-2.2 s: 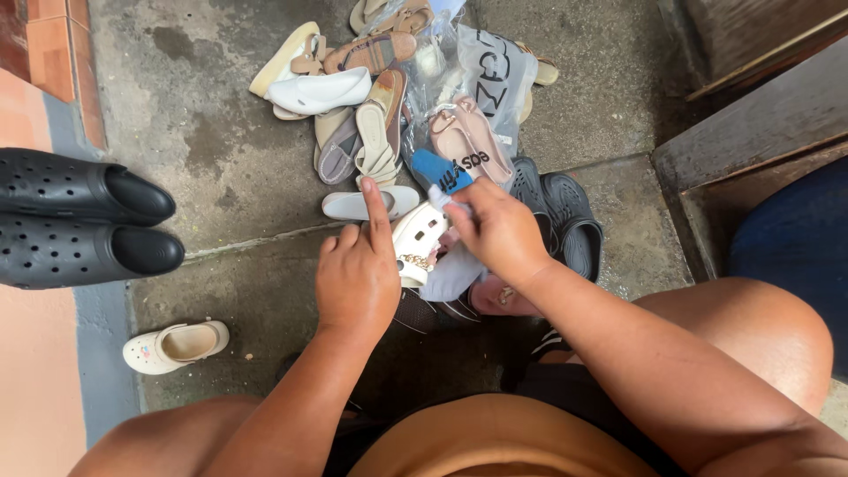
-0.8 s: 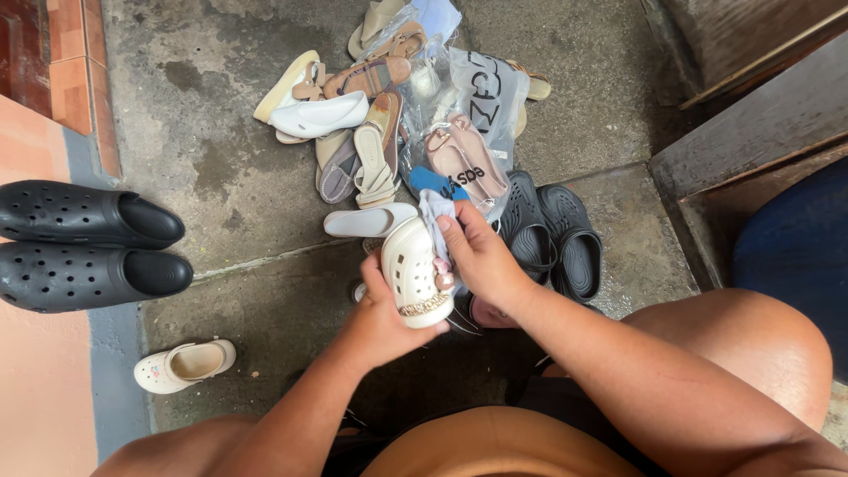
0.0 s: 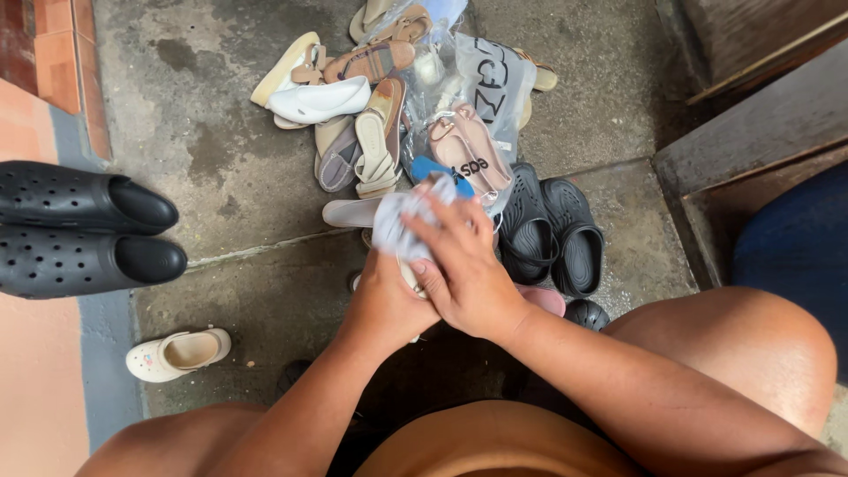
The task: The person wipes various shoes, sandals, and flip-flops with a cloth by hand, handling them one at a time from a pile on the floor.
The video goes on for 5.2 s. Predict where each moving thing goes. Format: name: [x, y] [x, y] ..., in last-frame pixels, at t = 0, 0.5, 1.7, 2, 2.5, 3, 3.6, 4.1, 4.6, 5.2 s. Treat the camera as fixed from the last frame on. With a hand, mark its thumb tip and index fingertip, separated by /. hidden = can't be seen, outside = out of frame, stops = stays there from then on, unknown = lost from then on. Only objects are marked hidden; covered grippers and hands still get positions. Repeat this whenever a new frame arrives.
cream clog with gold chain and charms: [411, 276] [434, 260] [444, 263] [418, 276] [423, 274] [419, 255] [422, 270] [419, 280] [410, 256] [391, 246]
pale lavender-grey cloth: [404, 220] [446, 215] [446, 196] [427, 217] [420, 231] [432, 267] [418, 264] [434, 262] [456, 231] [429, 235]
left hand: [453, 282]/[423, 218] [435, 296]/[424, 224] [448, 297]/[422, 222] [443, 298]/[406, 223] [437, 307]/[401, 221] [437, 310]/[408, 226] [434, 310]/[405, 224] [420, 308]/[405, 230] [401, 256]/[384, 218] [375, 244]/[399, 230]
right hand: [416, 266]/[407, 227] [464, 188]/[432, 183] [468, 200]/[442, 207] [442, 254]/[418, 226] [444, 262]/[414, 252] [438, 290]/[413, 285] [450, 268]/[427, 257] [470, 256]/[438, 256] [442, 241]/[440, 227] [433, 272]/[433, 229]

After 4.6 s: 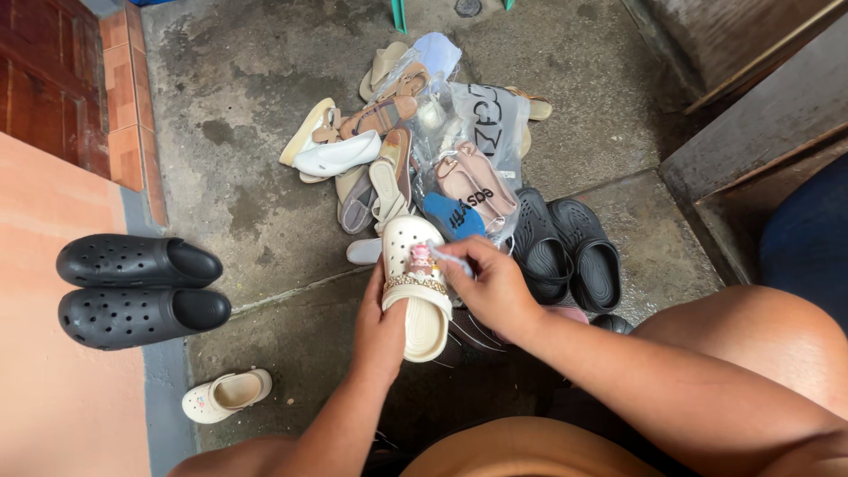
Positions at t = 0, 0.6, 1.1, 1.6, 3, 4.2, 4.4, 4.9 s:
cream clog with gold chain and charms: [416, 286] [397, 279] [428, 298] [406, 283] [343, 242] [330, 216] [330, 238] [335, 232]
pale lavender-grey cloth: [453, 260] [429, 266] [462, 207] [418, 249] [431, 290] [382, 303] [378, 277] [403, 327]
left hand: [406, 287]/[389, 254] [382, 279]/[404, 263] [409, 283]/[431, 272] [395, 280]/[405, 269] [345, 243]/[350, 221] [340, 239]/[362, 218] [306, 245]/[355, 224] [295, 250]/[348, 209]
right hand: [440, 270]/[438, 257] [435, 299]/[432, 259] [462, 209]/[439, 198] [429, 276]/[416, 250] [427, 263]/[421, 230] [402, 305]/[371, 278] [415, 326]/[374, 310] [411, 313]/[389, 286]

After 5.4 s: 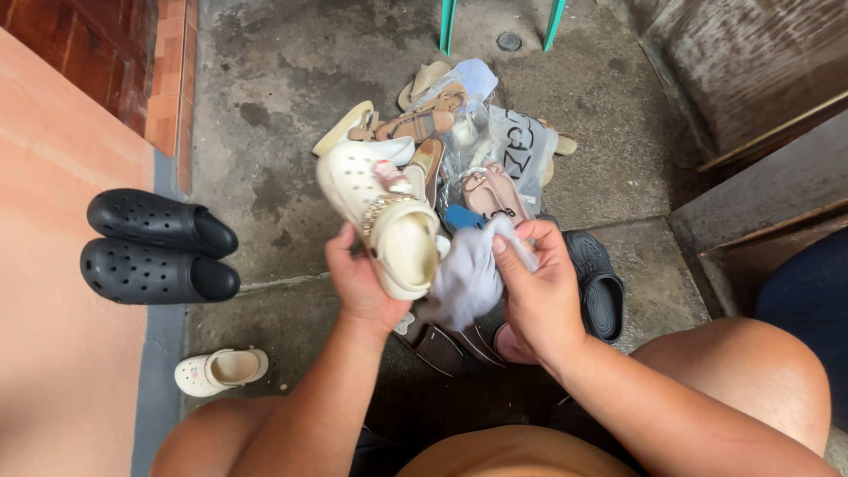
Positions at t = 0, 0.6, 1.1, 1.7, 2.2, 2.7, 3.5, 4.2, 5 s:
cream clog with gold chain and charms: [379, 216] [397, 221] [389, 201] [421, 220] [408, 217] [401, 216] [384, 192] [383, 193] [407, 204]
pale lavender-grey cloth: [469, 273] [452, 291] [437, 306] [466, 310] [429, 314] [503, 295] [452, 296] [438, 274] [430, 294]
left hand: [343, 227]/[388, 199] [374, 230]/[414, 208] [369, 205]/[408, 186] [408, 227]/[435, 226] [389, 220]/[421, 211] [372, 213]/[413, 197] [366, 197]/[396, 187] [343, 189]/[395, 172] [389, 215]/[412, 209]
right hand: [491, 254]/[499, 240] [445, 301]/[419, 270] [432, 264]/[423, 245] [430, 256]/[416, 228] [427, 272]/[416, 239] [467, 230]/[459, 205] [424, 242]/[411, 229] [457, 239]/[440, 223] [430, 250]/[414, 238]

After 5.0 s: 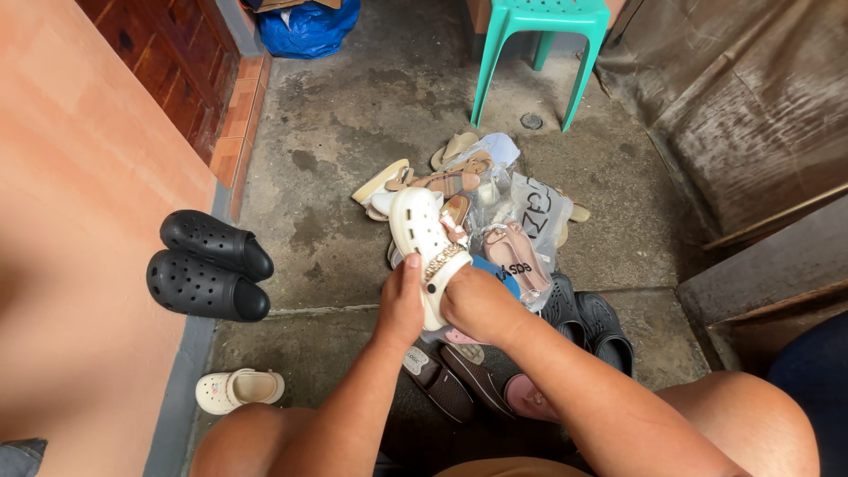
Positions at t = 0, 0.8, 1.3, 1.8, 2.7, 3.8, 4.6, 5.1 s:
cream clog with gold chain and charms: [427, 249] [405, 241] [412, 280] [430, 312] [439, 354] [449, 360] [381, 283] [421, 294]
pale lavender-grey cloth: [441, 333] [458, 350] [505, 331] [466, 300] [466, 290] [453, 270] [464, 343] [449, 341]
left hand: [410, 257]/[430, 254] [383, 253]/[407, 236] [437, 300]/[385, 227] [455, 325]/[422, 261] [421, 299]/[450, 301] [437, 295]/[483, 319] [333, 259]/[371, 238] [397, 267]/[387, 254]
right hand: [445, 291]/[431, 279] [459, 274]/[428, 299] [493, 289]/[487, 302] [462, 280]/[451, 268] [469, 312]/[442, 280] [484, 279]/[460, 293] [488, 334]/[463, 326] [446, 371]/[436, 329]

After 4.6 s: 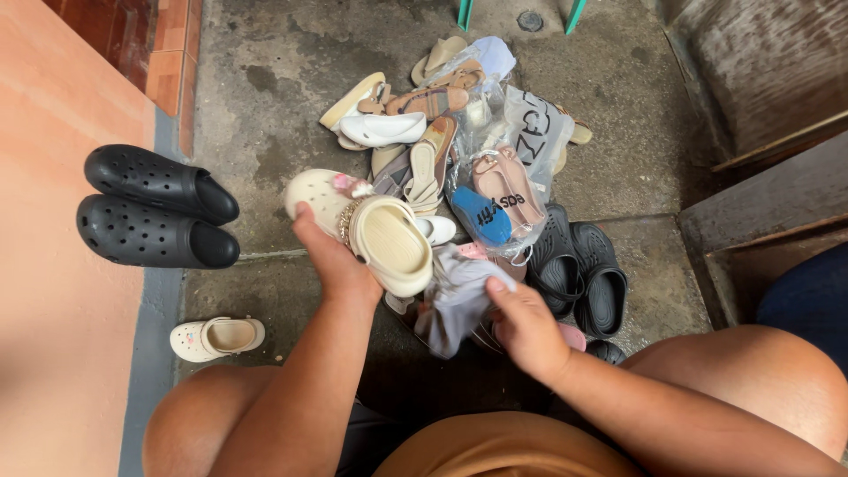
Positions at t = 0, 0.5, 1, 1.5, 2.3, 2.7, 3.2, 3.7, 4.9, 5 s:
cream clog with gold chain and charms: [362, 231] [407, 241] [389, 236] [397, 240] [403, 218] [436, 229] [415, 216] [376, 221] [227, 303] [224, 305]
pale lavender-grey cloth: [457, 294] [440, 294] [427, 305] [439, 307] [447, 321] [458, 318] [483, 288] [450, 306] [376, 208] [358, 224]
left hand: [302, 206]/[345, 179] [378, 213]/[365, 197] [359, 211]/[373, 191] [370, 208]/[365, 193] [383, 214]/[350, 183] [463, 262]/[383, 189] [439, 239]/[384, 189] [375, 252]/[312, 168] [248, 301]/[253, 302] [245, 301]/[253, 301]
right hand: [484, 285]/[456, 276] [438, 327]/[426, 282] [455, 317]/[427, 297] [433, 292]/[421, 277] [460, 249]/[438, 248] [448, 263]/[439, 248] [484, 247]/[476, 233] [458, 241]/[422, 250] [342, 249]/[343, 246] [316, 261]/[318, 256]

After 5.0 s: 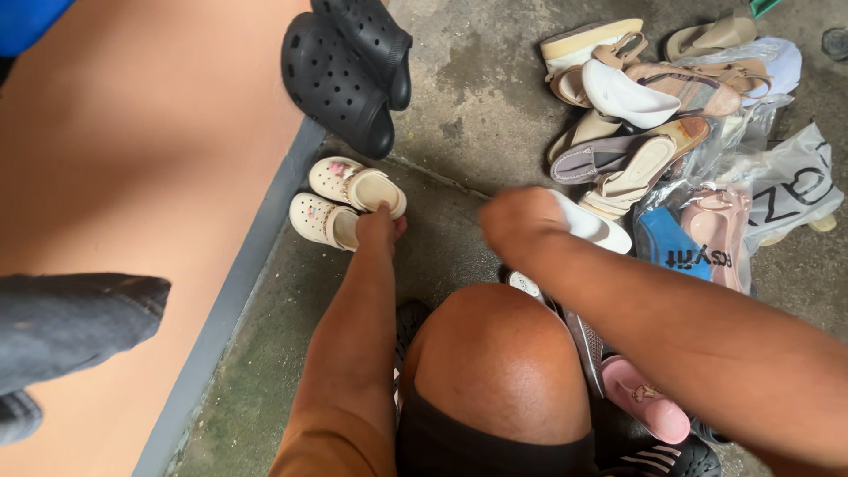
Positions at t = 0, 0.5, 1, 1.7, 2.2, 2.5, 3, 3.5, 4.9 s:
pale lavender-grey cloth: [580, 231] [432, 250] [424, 253] [413, 249] [472, 238] [713, 346] outside [830, 469] [796, 419]
pink flip-flop with gold ornament: [621, 305] [621, 305] [621, 305] [621, 305] [621, 305] [621, 305] [617, 321] [799, 367] [767, 393]
left hand: [384, 201]/[388, 203] [385, 200]/[386, 211] [380, 200]/[367, 212] [370, 197]/[351, 204] [461, 192]/[450, 186] [683, 345]/[698, 276] [603, 297]/[566, 291] [690, 387]/[737, 375] [755, 347]/[785, 319]
right hand: [508, 235]/[509, 228] [442, 246]/[444, 230] [435, 262]/[442, 242] [428, 252]/[434, 238] [496, 254]/[505, 239] [773, 362]/[803, 334] outside outside/[833, 433] [763, 450]/[798, 419]

